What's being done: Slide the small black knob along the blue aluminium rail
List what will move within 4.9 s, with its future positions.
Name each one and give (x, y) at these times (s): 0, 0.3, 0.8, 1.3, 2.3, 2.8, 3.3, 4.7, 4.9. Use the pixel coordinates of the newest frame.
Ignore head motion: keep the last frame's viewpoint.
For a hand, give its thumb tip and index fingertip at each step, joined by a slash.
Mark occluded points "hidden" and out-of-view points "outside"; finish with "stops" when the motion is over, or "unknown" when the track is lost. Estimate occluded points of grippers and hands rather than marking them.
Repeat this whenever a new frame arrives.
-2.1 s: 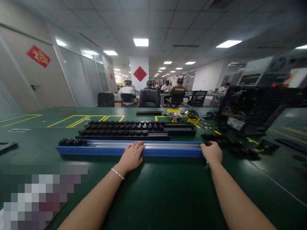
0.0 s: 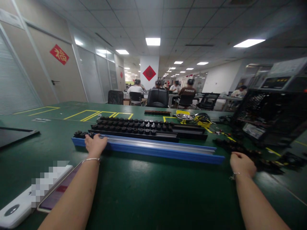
small black knob: (96, 136) (95, 136) (97, 136) (103, 137) (105, 137) (107, 137) (108, 137) (111, 137) (111, 137)
left hand: (106, 138)/(98, 135) (105, 137)/(98, 135) (104, 137)/(99, 136) (108, 138)/(103, 136) (110, 138)/(105, 137) (111, 139)/(107, 137) (111, 139)/(109, 137) (113, 139)/(113, 137) (113, 139)/(113, 136)
right hand: (234, 156)/(232, 154) (229, 154)/(227, 153) (221, 153)/(216, 152) (220, 153)/(215, 153) (220, 153)/(216, 152) (206, 148)/(202, 146) stops

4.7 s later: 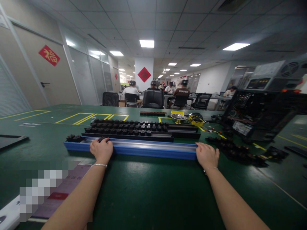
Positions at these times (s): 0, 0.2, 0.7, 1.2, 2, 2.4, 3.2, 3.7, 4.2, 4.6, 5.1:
small black knob: (106, 140) (105, 140) (106, 140) (106, 139) (109, 140) (110, 139) (110, 139) (110, 139) stops
left hand: (108, 141)/(108, 139) (108, 141)/(108, 139) (109, 141)/(108, 139) (110, 141)/(109, 139) (112, 141)/(112, 140) (112, 142)/(112, 140) (113, 141)/(113, 141) (112, 141)/(113, 141) (115, 141)/(116, 141) (116, 141)/(117, 141) (117, 141)/(119, 142)

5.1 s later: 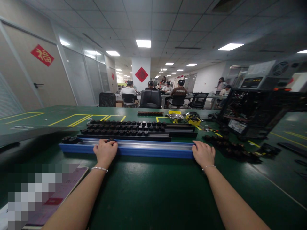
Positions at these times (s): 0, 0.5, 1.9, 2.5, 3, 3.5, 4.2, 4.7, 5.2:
small black knob: (109, 141) (111, 141) (112, 141) (116, 142) (119, 142) (121, 142) (125, 143) (129, 143) (131, 143)
left hand: (114, 143)/(116, 143) (116, 143)/(118, 143) (116, 142)/(117, 136) (119, 142)/(113, 133) (121, 142)/(116, 133) (125, 143)/(119, 136) (127, 143)/(124, 137) (128, 144)/(127, 138) (126, 145)/(127, 140)

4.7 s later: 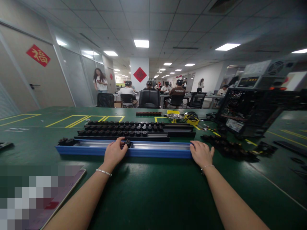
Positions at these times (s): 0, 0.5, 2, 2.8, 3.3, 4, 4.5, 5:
small black knob: (127, 144) (129, 144) (136, 144) (137, 144) (140, 144) (142, 145) (145, 144) (146, 144)
left hand: (125, 145)/(125, 139) (124, 146)/(125, 140) (129, 148)/(132, 144) (130, 151)/(133, 148) (133, 152)/(136, 149) (135, 154)/(138, 149) (137, 156)/(140, 148) (138, 158)/(142, 148)
right hand: (192, 144)/(190, 142) (192, 144)/(190, 142) (192, 144)/(190, 143) (192, 145)/(190, 143) (192, 144)/(190, 143) (192, 145)/(190, 143) (183, 145)/(181, 141) (154, 156)/(151, 147)

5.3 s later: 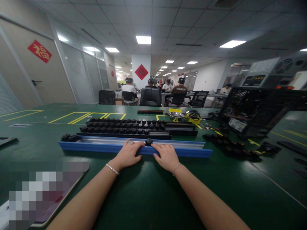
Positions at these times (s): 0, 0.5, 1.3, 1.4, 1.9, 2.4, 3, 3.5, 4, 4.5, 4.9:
small black knob: (149, 142) (150, 142) (152, 142) (152, 142) (153, 142) (154, 143) (155, 143) (156, 142) (157, 143) (158, 143) (160, 143)
right hand: (155, 154)/(152, 145) (155, 155)/(153, 146) (158, 155)/(154, 146) (158, 155)/(154, 146) (159, 154)/(155, 146) (160, 154)/(156, 146) (162, 153)/(157, 146) (164, 153)/(158, 147) (165, 153)/(159, 146) (166, 152)/(160, 147) (167, 152)/(162, 147)

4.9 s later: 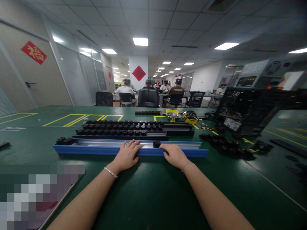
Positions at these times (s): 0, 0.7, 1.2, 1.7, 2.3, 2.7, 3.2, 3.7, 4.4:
small black knob: (157, 144) (159, 144) (160, 144) (162, 144) (164, 144) (164, 144) (165, 144) (166, 144) (168, 144)
right hand: (165, 153)/(159, 147) (167, 152)/(161, 148) (168, 152)/(163, 149) (169, 151)/(164, 149) (170, 151)/(166, 149) (171, 151)/(168, 150) (171, 151)/(169, 150) (171, 150)/(170, 151) (172, 150)/(171, 151)

